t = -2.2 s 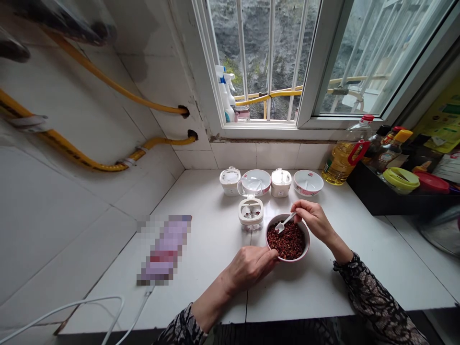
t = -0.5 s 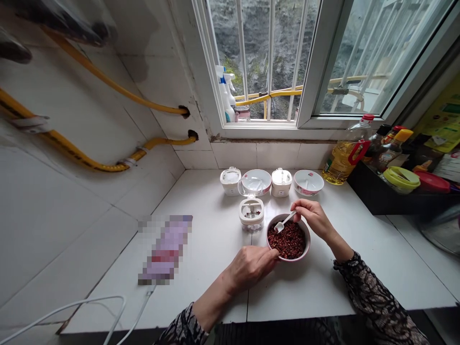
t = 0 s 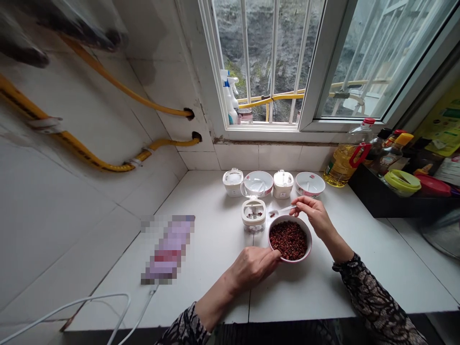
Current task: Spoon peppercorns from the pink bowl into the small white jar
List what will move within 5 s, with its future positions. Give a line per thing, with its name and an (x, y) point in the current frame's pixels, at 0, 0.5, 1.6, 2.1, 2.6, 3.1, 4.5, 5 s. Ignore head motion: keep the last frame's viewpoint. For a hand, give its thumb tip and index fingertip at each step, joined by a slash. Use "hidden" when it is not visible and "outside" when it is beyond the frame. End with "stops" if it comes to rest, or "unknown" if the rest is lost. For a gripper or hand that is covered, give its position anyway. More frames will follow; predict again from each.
small white plastic spoon: (280, 212) (267, 207) (288, 221) (264, 208) (288, 218) (287, 221) (274, 208) (287, 224)
right hand: (294, 202)/(291, 205) (291, 207)/(282, 208) (299, 208)/(296, 211) (283, 209)/(276, 210) (296, 210)/(290, 214) (299, 209)/(295, 214) (290, 208)/(282, 209) (297, 212)/(291, 217)

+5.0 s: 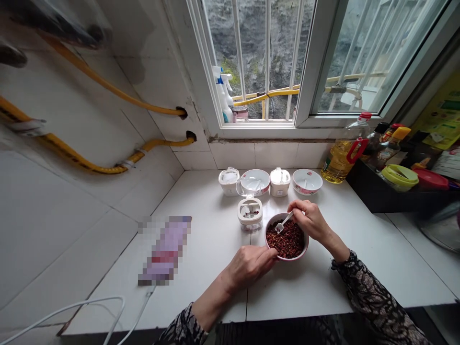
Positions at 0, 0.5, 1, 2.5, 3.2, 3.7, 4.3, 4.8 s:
small white plastic spoon: (284, 222) (285, 220) (277, 211) (284, 220) (284, 220) (257, 213) (284, 221) (284, 222)
right hand: (294, 210)/(288, 215) (297, 206)/(293, 210) (291, 200)/(288, 202) (295, 208)/(290, 212) (296, 207)/(291, 210) (274, 211)/(266, 212) (292, 209)/(286, 216) (292, 210)/(287, 216)

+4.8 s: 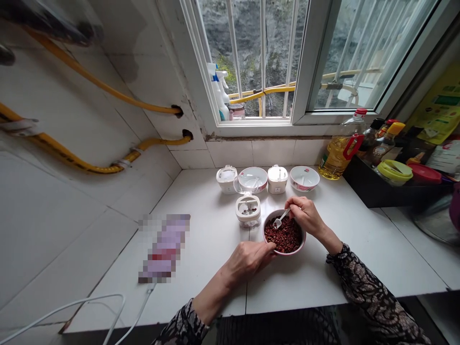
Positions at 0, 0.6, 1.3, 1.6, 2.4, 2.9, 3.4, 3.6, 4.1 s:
small white plastic spoon: (282, 218) (274, 206) (280, 215) (280, 217) (281, 217) (281, 216) (260, 201) (256, 206) (279, 220)
right hand: (290, 206)/(285, 212) (288, 197)/(284, 199) (288, 205)/(282, 210) (287, 207)/(282, 213) (291, 205)/(286, 211) (292, 204)/(288, 207) (278, 199)/(271, 200) (277, 205)/(268, 207) (288, 207)/(283, 213)

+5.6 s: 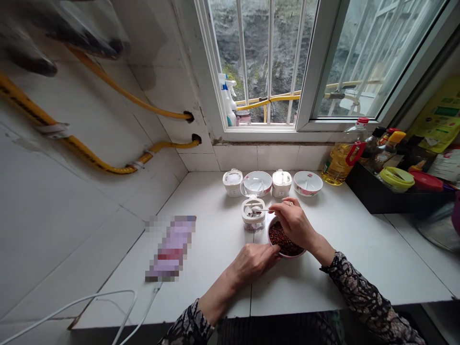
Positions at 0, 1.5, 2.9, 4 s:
small white plastic spoon: (262, 210) (287, 219) (286, 217) (282, 220)
right hand: (277, 209)/(270, 211) (295, 207)/(289, 212) (295, 204)/(292, 207) (291, 210)/(286, 216)

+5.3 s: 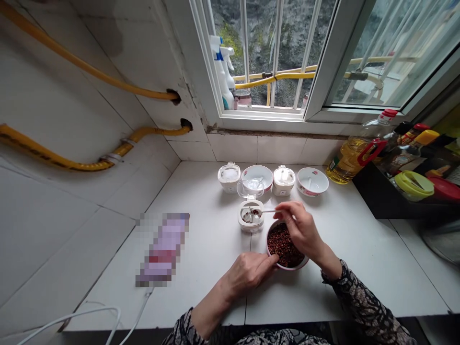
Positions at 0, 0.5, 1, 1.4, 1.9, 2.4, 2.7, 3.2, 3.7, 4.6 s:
small white plastic spoon: (264, 212) (286, 228) (285, 227) (279, 213) (278, 217) (283, 227) stops
right hand: (283, 210)/(275, 212) (296, 216)/(290, 223) (298, 213)/(293, 219) (297, 207)/(291, 209) (292, 215)/(283, 218) (292, 216)/(286, 223) (296, 214)/(290, 221) (295, 216)/(289, 222) (296, 215)/(292, 220) (298, 213)/(294, 217)

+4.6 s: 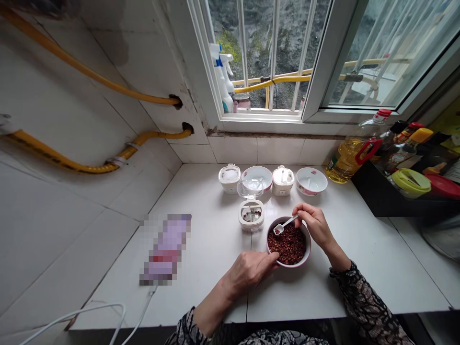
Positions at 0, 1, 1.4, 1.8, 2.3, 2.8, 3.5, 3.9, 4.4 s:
small white plastic spoon: (285, 224) (280, 229) (285, 226) (284, 226) (280, 215) (276, 216) (282, 227) stops
right hand: (297, 211)/(293, 216) (291, 218)/(285, 225) (296, 214)/(291, 220) (296, 214)/(291, 220) (296, 204)/(291, 208) (289, 212)/(280, 215) (291, 217)/(286, 224) (290, 217)/(286, 223) (296, 214)/(291, 218)

